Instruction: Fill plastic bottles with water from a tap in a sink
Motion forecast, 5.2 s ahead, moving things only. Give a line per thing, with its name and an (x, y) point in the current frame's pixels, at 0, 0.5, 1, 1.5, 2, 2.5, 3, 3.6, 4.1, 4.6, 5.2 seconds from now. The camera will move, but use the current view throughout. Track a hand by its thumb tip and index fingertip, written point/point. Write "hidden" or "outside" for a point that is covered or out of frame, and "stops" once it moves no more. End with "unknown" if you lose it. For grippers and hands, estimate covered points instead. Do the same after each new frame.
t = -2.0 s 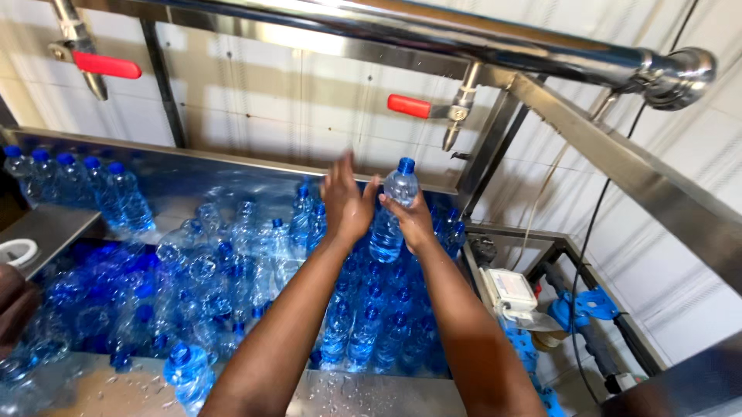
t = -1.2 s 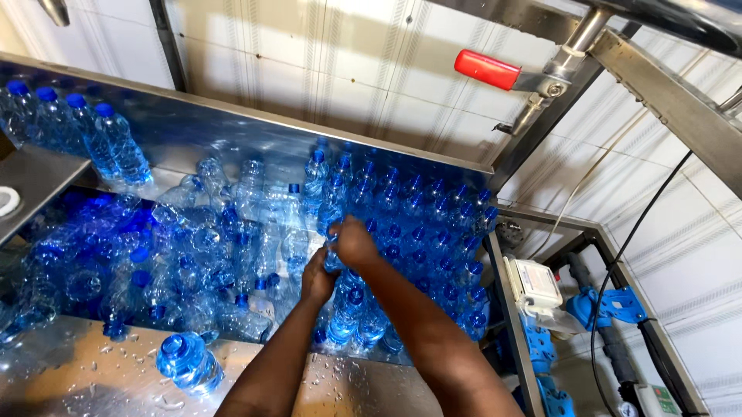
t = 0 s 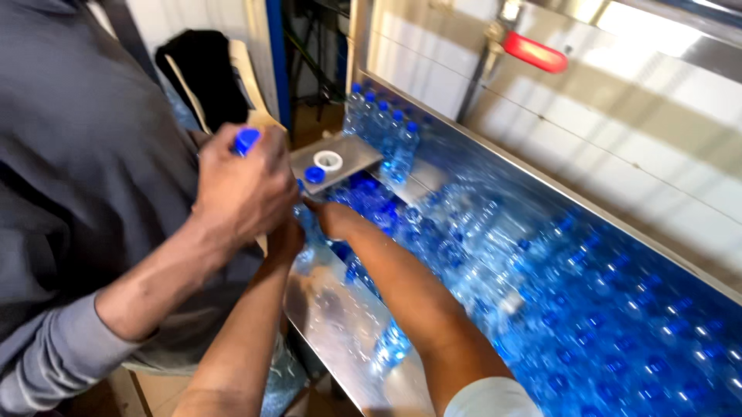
clear blue plastic bottle: (306, 232) (347, 236) (485, 290) (523, 344) (528, 329) hidden hidden hidden hidden hidden hidden
clear blue plastic bottle: hidden hidden hidden hidden (502, 291) (706, 314) outside outside outside outside outside
left hand: (300, 217)/(296, 220) (237, 109)/(232, 141) (428, 166)/(430, 173) (499, 370)/(493, 374) (484, 330)/(505, 323) (729, 314)/(738, 237) outside outside outside outside outside
right hand: (321, 220)/(300, 194) (343, 214)/(346, 218) (498, 238)/(497, 239) (564, 332)/(565, 336) (660, 330)/(653, 326) (673, 321)/(706, 308) outside outside outside outside outside

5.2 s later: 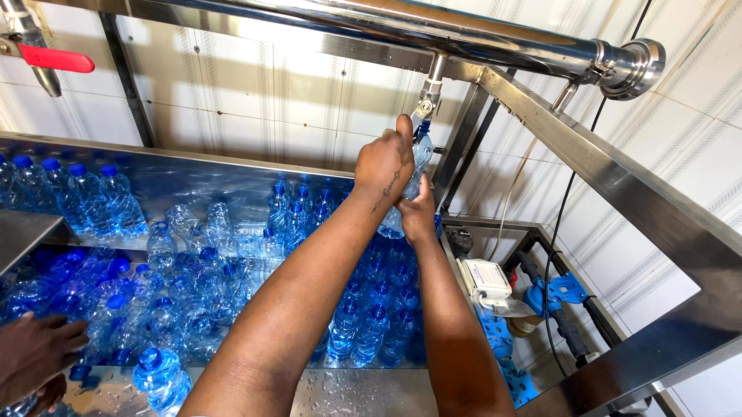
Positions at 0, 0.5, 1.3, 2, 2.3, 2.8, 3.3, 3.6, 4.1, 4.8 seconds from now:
red tap lever: (388, 102) (388, 102) (388, 102) (388, 102) (388, 102) (388, 102) (388, 102) (388, 102) (388, 102) (376, 86)
clear blue plastic bottle: (414, 174) (414, 175) (412, 174) (403, 186) (365, 216) (300, 278) (302, 309) (303, 311) hidden hidden
clear blue plastic bottle: hidden hidden hidden hidden hidden hidden hidden hidden (314, 204) (397, 185)
left hand: (402, 139)/(401, 125) (401, 139)/(400, 126) (402, 141)/(401, 125) (397, 123)/(398, 120) (359, 130)/(348, 108) (302, 299)/(288, 276) (313, 326)/(296, 304) (301, 338)/(258, 327) (327, 236)/(301, 212) (380, 109)/(397, 87)
right hand: (390, 194)/(409, 171) (392, 195)/(409, 173) (388, 187)/(422, 167) (399, 178)/(406, 164) (355, 213)/(365, 194) (293, 294)/(301, 259) (299, 322)/(302, 289) (304, 317)/(303, 292) (315, 226)/(313, 214) (374, 208)/(402, 186)

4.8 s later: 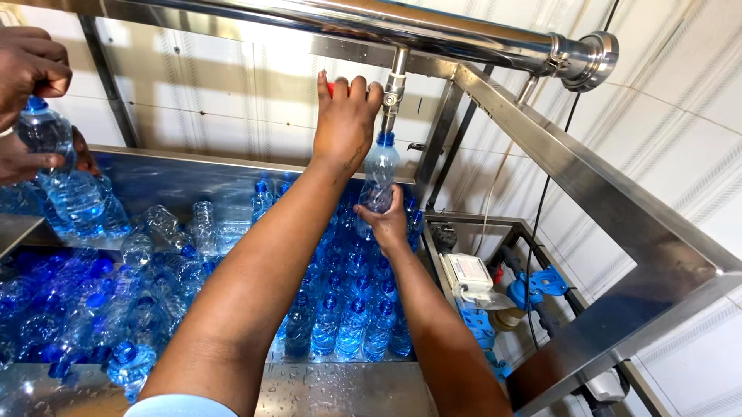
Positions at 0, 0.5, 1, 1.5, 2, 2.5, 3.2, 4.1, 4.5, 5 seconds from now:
clear blue plastic bottle: (377, 183) (392, 157) (392, 160) (391, 159) (391, 160) (390, 159) (390, 160) (384, 170) (373, 176) (289, 239)
left hand: (355, 111)/(371, 90) (374, 139)/(374, 98) (374, 135)/(376, 95) (374, 136)/(377, 96) (374, 136)/(377, 96) (374, 136)/(376, 96) (374, 136)/(377, 96) (385, 135)/(375, 96) (366, 105)/(379, 91) (305, 286)/(271, 242)
right hand: (354, 205)/(382, 184) (363, 193)/(382, 167) (359, 194)/(399, 171) (358, 193)/(398, 170) (359, 193)/(399, 170) (359, 194)/(399, 170) (358, 193)/(400, 170) (373, 176)/(386, 155) (359, 185)/(374, 166) (275, 266)/(286, 236)

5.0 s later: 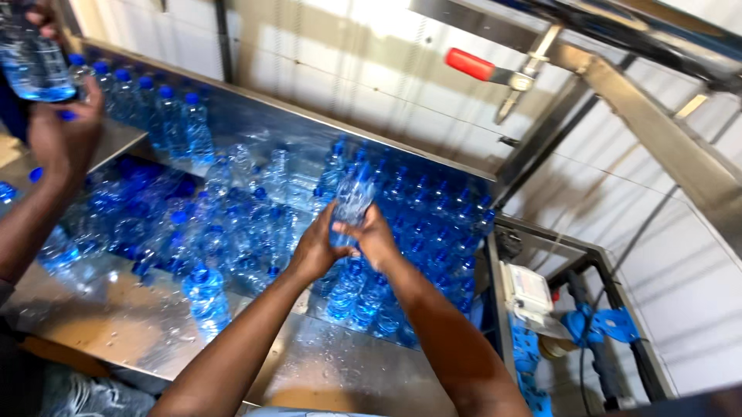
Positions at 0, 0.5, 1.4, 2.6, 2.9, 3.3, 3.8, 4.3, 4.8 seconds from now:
clear blue plastic bottle: (352, 203) (316, 284) hidden hidden hidden hidden hidden hidden hidden
clear blue plastic bottle: hidden hidden hidden (444, 174) (453, 170) (470, 157) (475, 154) (472, 156) (467, 157)
left hand: (358, 251)/(336, 202) (326, 308)/(314, 278) (320, 231)/(315, 227) (471, 107)/(482, 44) (456, 80)/(481, 58) (467, 117)/(474, 94) (481, 118)/(473, 103) (486, 121)/(476, 104) (486, 118)/(476, 98)
right hand: (334, 224)/(350, 199) (319, 274)/(315, 268) (327, 217)/(324, 217) (411, 199)/(450, 185) (424, 197)/(460, 181) (426, 184)/(450, 165) (427, 186)/(449, 173) (431, 187)/(447, 172) (417, 191)/(455, 178)

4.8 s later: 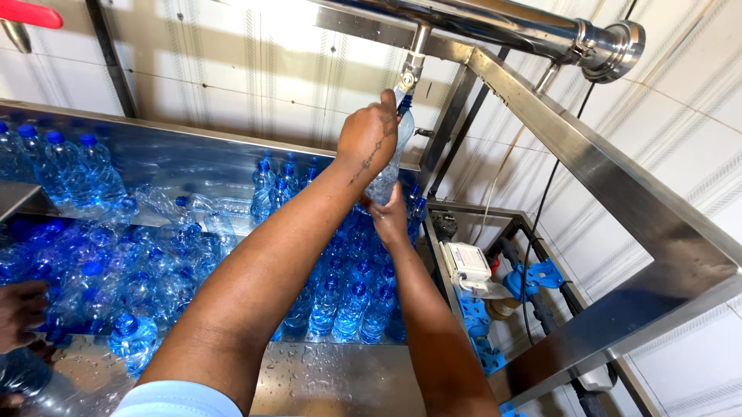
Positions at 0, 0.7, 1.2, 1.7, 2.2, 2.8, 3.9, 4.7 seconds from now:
clear blue plastic bottle: (392, 153) (388, 157) (388, 156) (390, 155) (390, 156) (378, 174) (272, 237) (270, 232)
left hand: (398, 117)/(386, 101) (391, 116)/(385, 101) (386, 111)/(379, 105) (384, 109)/(380, 103) (377, 106)/(383, 88) (356, 90)/(364, 48) (267, 276)/(261, 272) (238, 242)/(225, 235)
right hand: (354, 191)/(386, 174) (357, 190)/(377, 182) (357, 190)/(379, 180) (361, 173)/(385, 160) (362, 173)/(391, 157) (355, 196)/(374, 177) (276, 221)/(270, 215) (270, 219)/(265, 216)

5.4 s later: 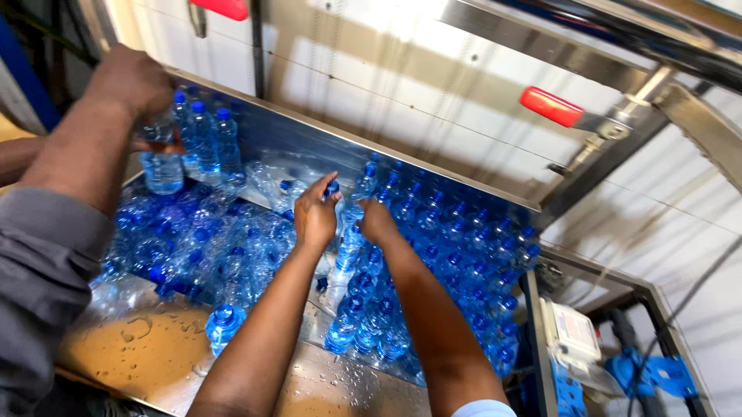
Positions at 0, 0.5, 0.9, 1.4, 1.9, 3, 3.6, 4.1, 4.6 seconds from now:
red tap lever: (553, 108) (553, 108) (533, 97) hidden hidden hidden hidden hidden (566, 159)
clear blue plastic bottle: (333, 206) (478, 209) (509, 214) (563, 162) (542, 183) (544, 191) (544, 190) (543, 196) (525, 201)
left hand: (341, 192)/(338, 172) (504, 154)/(510, 123) (549, 127)/(578, 90) (553, 166)/(567, 114) (558, 167)/(557, 151) (550, 169)/(564, 118) (554, 169)/(566, 118) stops
right hand: (355, 218)/(354, 200) (443, 246)/(453, 218) (472, 245)/(491, 228) (480, 211)/(504, 197) (485, 224)/(517, 203) (495, 223)/(529, 204) (495, 224)/(523, 202) (499, 223)/(524, 200) (528, 192)/(527, 184)

